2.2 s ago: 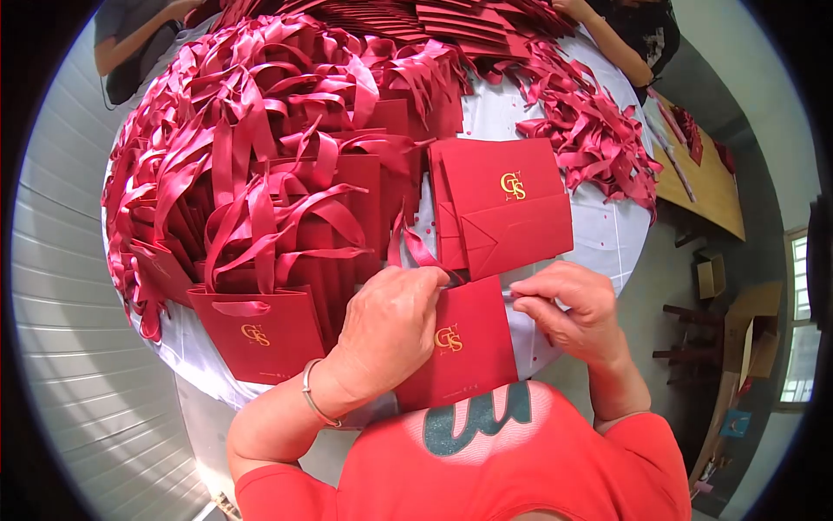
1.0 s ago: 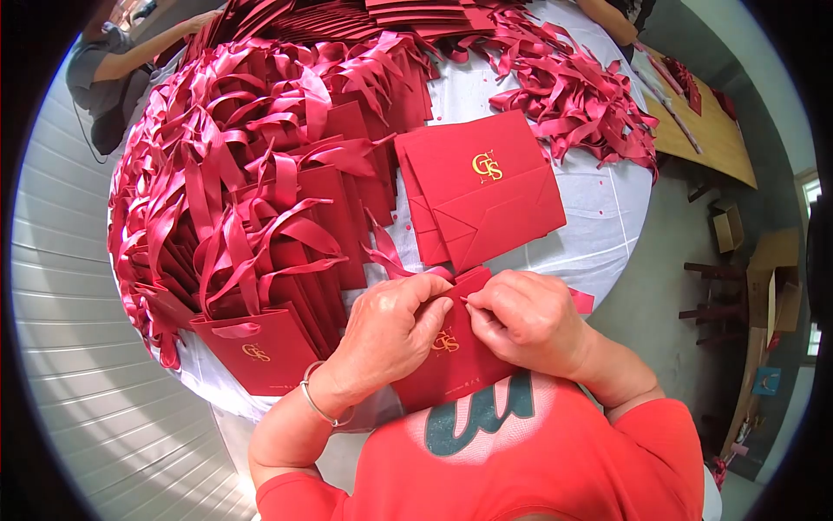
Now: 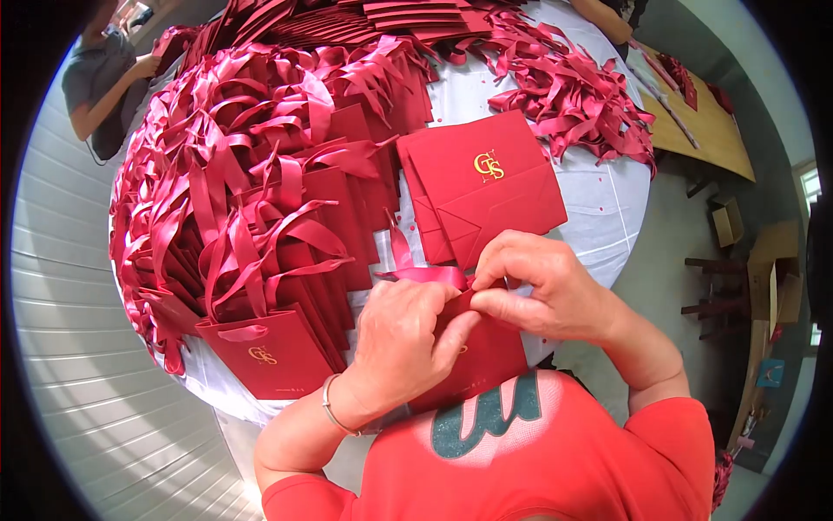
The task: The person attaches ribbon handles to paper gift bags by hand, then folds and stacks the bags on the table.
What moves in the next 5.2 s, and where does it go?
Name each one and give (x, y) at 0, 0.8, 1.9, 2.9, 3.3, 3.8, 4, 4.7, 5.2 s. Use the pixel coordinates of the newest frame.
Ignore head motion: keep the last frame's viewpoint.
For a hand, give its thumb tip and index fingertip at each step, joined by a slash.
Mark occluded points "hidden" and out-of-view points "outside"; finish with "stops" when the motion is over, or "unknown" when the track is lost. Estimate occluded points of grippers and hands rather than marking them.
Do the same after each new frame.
red paper gift bag with gold logo: (474, 354) (508, 395) (493, 405) (503, 406) (502, 407) (502, 406) (500, 406) (497, 402) (492, 408)
pink satin ribbon handle: (501, 283) (584, 349) (553, 377) (552, 360) (556, 355) (557, 361) (584, 344) (599, 413) hidden
left hand: (470, 313)/(453, 303) (518, 379)/(498, 370) (507, 373)/(498, 355) (517, 375)/(516, 356) (518, 373)/(515, 360) (519, 372)/(515, 358) (516, 369)/(513, 354) (505, 359)/(518, 345) (504, 368)/(512, 322)
right hand: (482, 302)/(488, 287) (515, 364)/(524, 364) (499, 283)/(508, 278) (501, 277)/(520, 270) (506, 268)/(515, 269) (542, 316)/(546, 304) (593, 292)/(589, 291) (653, 394)/(668, 362) (489, 431)/(456, 423)

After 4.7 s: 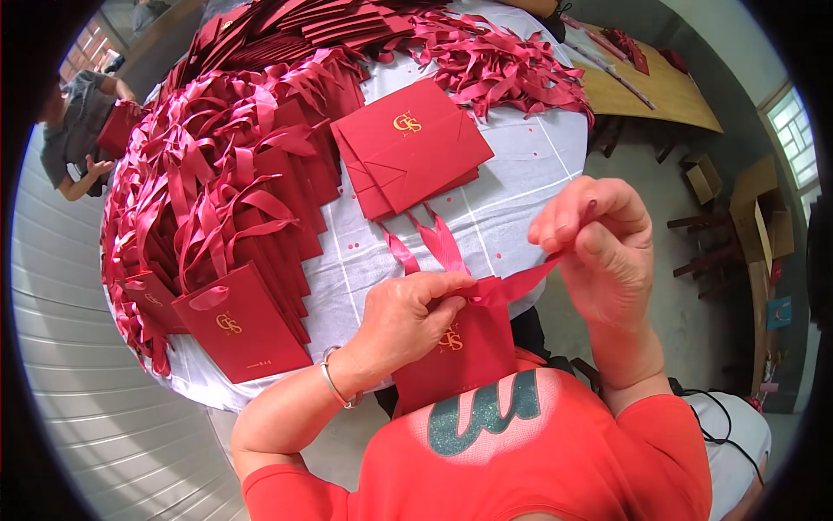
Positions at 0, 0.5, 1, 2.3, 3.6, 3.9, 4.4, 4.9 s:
red paper gift bag with gold logo: (456, 346) (452, 353) (448, 356) (436, 307) (448, 296) (438, 300) (433, 309) (431, 311)
pink satin ribbon handle: (523, 281) hidden hidden (480, 281) (492, 259) (432, 255) (416, 269) (461, 261)
left hand: (454, 299)/(465, 282) (454, 306)/(455, 261) (440, 311)/(444, 276) (400, 273)/(406, 262) (398, 267)/(414, 250) (395, 266)/(409, 258) stops
right hand: (581, 244)/(581, 202) (357, 263)/(329, 262) (364, 308)/(338, 301) (456, 260)/(453, 246) (462, 232)/(459, 223) (433, 257)/(423, 243) (422, 274)/(423, 267) (410, 267)/(420, 252)

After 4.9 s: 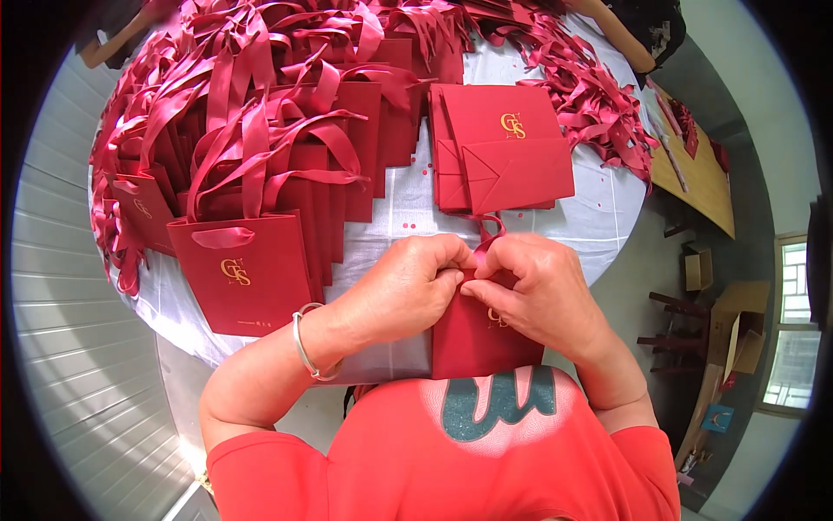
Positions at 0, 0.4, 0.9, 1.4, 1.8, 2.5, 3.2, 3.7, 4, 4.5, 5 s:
red paper gift bag with gold logo: (482, 333) (504, 328) (515, 327) (509, 330) (509, 326) (506, 322) (499, 326) (490, 331) (506, 322) stops
pink satin ribbon handle: (531, 297) (567, 305) (506, 285) (568, 305) (531, 321) (532, 280) (516, 293) (506, 296) (526, 285) (523, 310) (524, 316)
left hand: (457, 275)/(471, 270) (469, 295)/(471, 266) (474, 300)/(483, 270) (478, 289)/(478, 278) (474, 283)/(476, 276) (464, 286)/(467, 280) (464, 284)/(472, 264) (468, 292)/(485, 275) (468, 289)/(480, 277) stops
right hand: (477, 282)/(496, 273) (494, 261)/(483, 259) (519, 273)/(510, 264) (584, 319)/(582, 283) (554, 302)/(556, 287) (580, 273)/(590, 248) (534, 317)/(559, 268) (529, 304)/(533, 273) (557, 281)/(587, 237) (550, 311)/(549, 288) (543, 343)/(556, 306)

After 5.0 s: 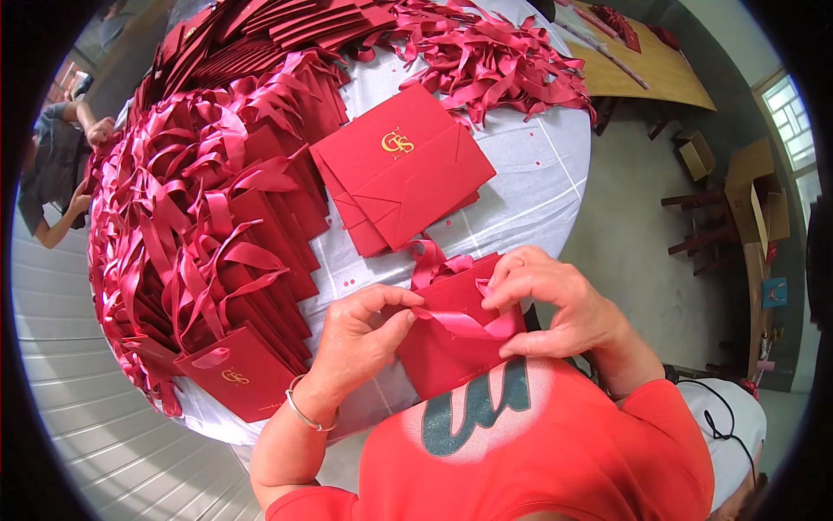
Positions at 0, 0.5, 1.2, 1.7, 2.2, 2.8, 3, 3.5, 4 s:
pink satin ribbon handle: (474, 327) (472, 304) (455, 319) (434, 329) (452, 346) (463, 350) (466, 353) (470, 356) (452, 339)
left hand: (410, 317)/(417, 304) (411, 319)/(418, 307) (407, 318)/(417, 303) (405, 307)/(422, 293) (413, 318)/(420, 308) (414, 322)/(411, 315) (412, 322)/(403, 316) (412, 324)/(396, 315) (412, 331)/(404, 320)
right hand: (503, 345)/(493, 312) (502, 283)/(487, 268) (463, 333)/(469, 317) (458, 337)/(448, 327) (453, 287)/(435, 283) (415, 305)/(406, 294) (417, 311)/(408, 301) (422, 318)/(395, 308) (398, 272)/(379, 240)

